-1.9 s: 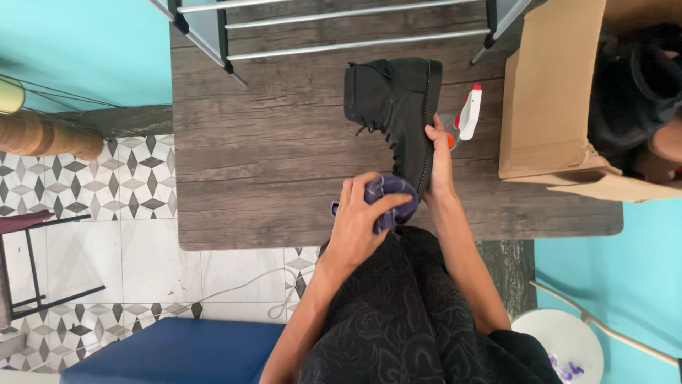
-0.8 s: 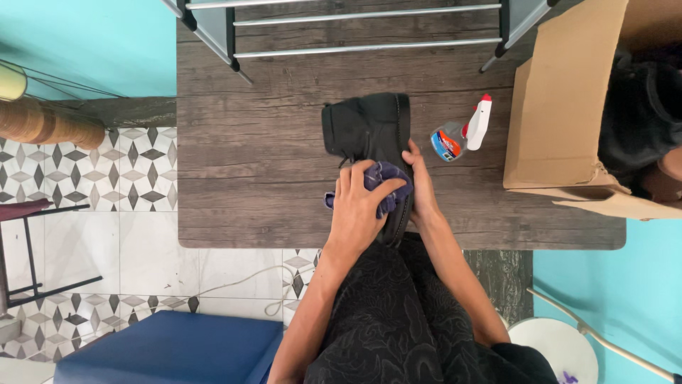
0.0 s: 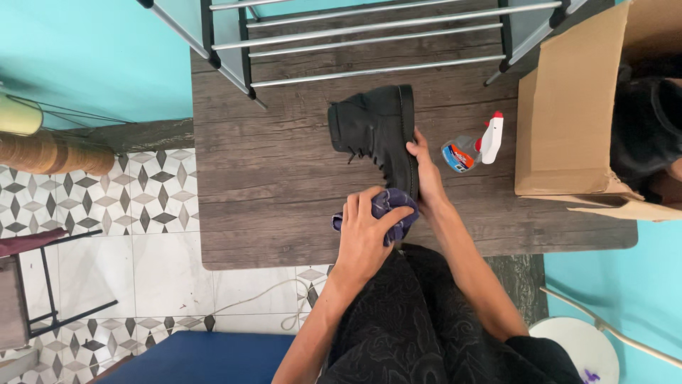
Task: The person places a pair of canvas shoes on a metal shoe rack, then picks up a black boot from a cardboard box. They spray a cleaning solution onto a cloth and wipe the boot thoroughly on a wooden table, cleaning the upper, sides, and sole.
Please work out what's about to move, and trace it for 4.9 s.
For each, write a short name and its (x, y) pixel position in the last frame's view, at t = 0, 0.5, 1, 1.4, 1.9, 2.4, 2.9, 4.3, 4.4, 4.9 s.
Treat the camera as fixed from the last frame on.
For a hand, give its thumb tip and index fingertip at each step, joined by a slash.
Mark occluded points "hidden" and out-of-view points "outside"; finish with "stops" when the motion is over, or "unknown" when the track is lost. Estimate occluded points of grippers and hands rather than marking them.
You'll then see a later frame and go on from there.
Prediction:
purple checked cloth: (390, 213) (389, 179) (388, 168) (384, 200) (366, 170) (361, 191) (360, 173) (370, 177) (373, 192) (366, 176)
left hand: (392, 231)/(411, 208) (392, 198)/(407, 174) (392, 185)/(407, 160) (385, 219)/(404, 195) (373, 183)/(384, 159) (367, 204)/(381, 185) (364, 188)/(378, 164) (373, 192)/(389, 171) (374, 208)/(392, 184) (370, 195)/(383, 169)
right hand: (411, 147)/(409, 128) (415, 151)/(413, 138) (417, 148)/(415, 132) (411, 147)/(408, 126) (392, 180)/(399, 157) (423, 140)/(405, 134) (404, 153)/(388, 145) (416, 141)/(398, 139) (425, 135)/(405, 136) (409, 141)/(394, 141)

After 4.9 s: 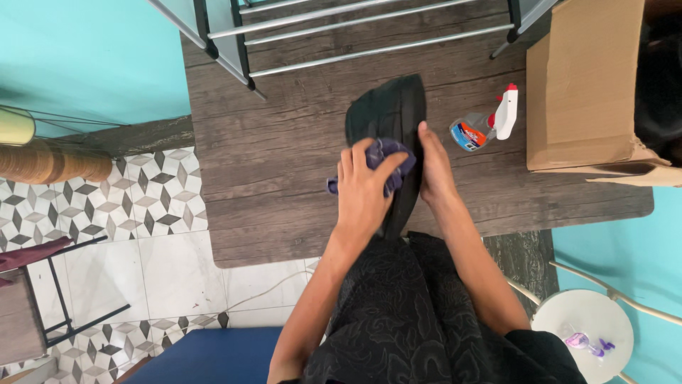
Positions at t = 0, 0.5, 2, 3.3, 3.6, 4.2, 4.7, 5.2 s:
black lace-up boot: (399, 137) (391, 162) (400, 161) (412, 155) (431, 134) (440, 139) (437, 149) (431, 153)
purple checked cloth: (386, 164) (377, 145) (379, 160) (376, 175) (397, 197) (418, 197) (426, 207) (430, 183)
left hand: (391, 183)/(405, 156) (385, 159)/(395, 135) (387, 173)/(394, 149) (383, 195)/(392, 163) (403, 213)/(411, 182) (425, 221)/(433, 183) (440, 233)/(435, 185) (445, 199)/(433, 166)
right hand: (426, 124)/(408, 126) (409, 144)/(399, 133) (418, 156)/(416, 130) (432, 149)/(433, 126) (456, 133)/(457, 111) (468, 136)/(463, 113) (463, 144)/(454, 125) (453, 145)/(445, 129)

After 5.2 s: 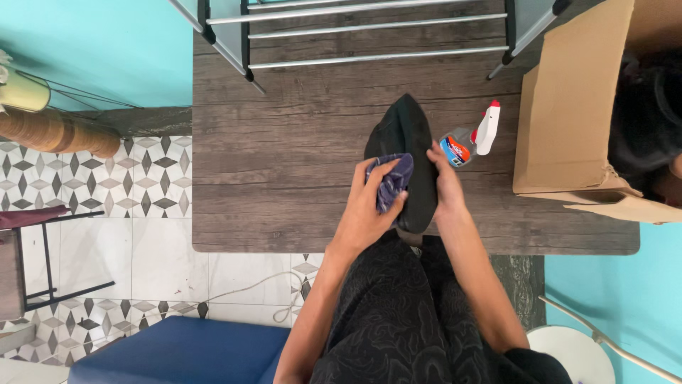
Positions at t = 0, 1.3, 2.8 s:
black lace-up boot: (410, 158) (416, 136) (398, 153)
purple checked cloth: (391, 179) (375, 199) (378, 166)
left hand: (404, 196)/(395, 162) (393, 199)/(378, 183) (393, 167)/(382, 152)
right hand: (431, 151)/(427, 136) (438, 129)/(443, 109) (420, 152)/(414, 129)

